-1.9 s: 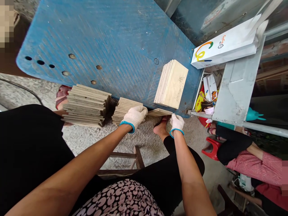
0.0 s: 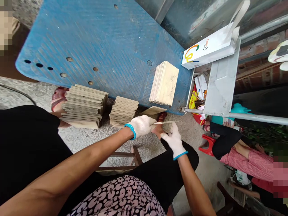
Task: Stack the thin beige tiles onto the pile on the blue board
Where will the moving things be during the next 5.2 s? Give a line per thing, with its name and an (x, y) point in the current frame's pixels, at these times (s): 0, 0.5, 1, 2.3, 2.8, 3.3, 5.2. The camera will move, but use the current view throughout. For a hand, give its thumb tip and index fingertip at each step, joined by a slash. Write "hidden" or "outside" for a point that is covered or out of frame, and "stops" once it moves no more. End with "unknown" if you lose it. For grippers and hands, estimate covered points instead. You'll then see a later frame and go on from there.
thin beige tile: (162, 123) (172, 117) (178, 98) (169, 82) (169, 85) stops
thin beige tile: (154, 110) (154, 110) (154, 110) (154, 110) (154, 110) (153, 110) (138, 126)
left hand: (155, 127)/(154, 127) (164, 125)/(164, 124) (149, 107)/(146, 99) (133, 106)/(130, 95) (134, 106)/(130, 95) (134, 107)/(131, 94) (130, 131)/(123, 141)
right hand: (163, 133)/(172, 123) (156, 124)/(173, 116) (166, 104)/(186, 97) (159, 83)/(174, 83) (181, 95)/(183, 95) (165, 110)/(164, 108) (137, 132)/(148, 113)

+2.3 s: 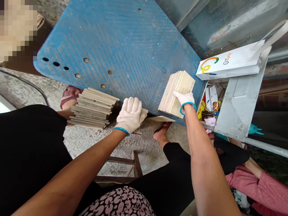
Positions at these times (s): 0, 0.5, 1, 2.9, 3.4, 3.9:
thin beige tile: (161, 119) (161, 119) (161, 119) (147, 141) (142, 164) (186, 112)
left hand: (143, 115)/(141, 103) (144, 115)/(142, 102) (144, 116)/(143, 102) (143, 153)/(133, 162) (141, 169)/(133, 176) unknown
right hand: (173, 93)/(187, 94) (194, 108)/(195, 108) (174, 121)/(172, 118) (146, 148)/(159, 126) (129, 170)/(151, 139) (176, 111)/(191, 108)

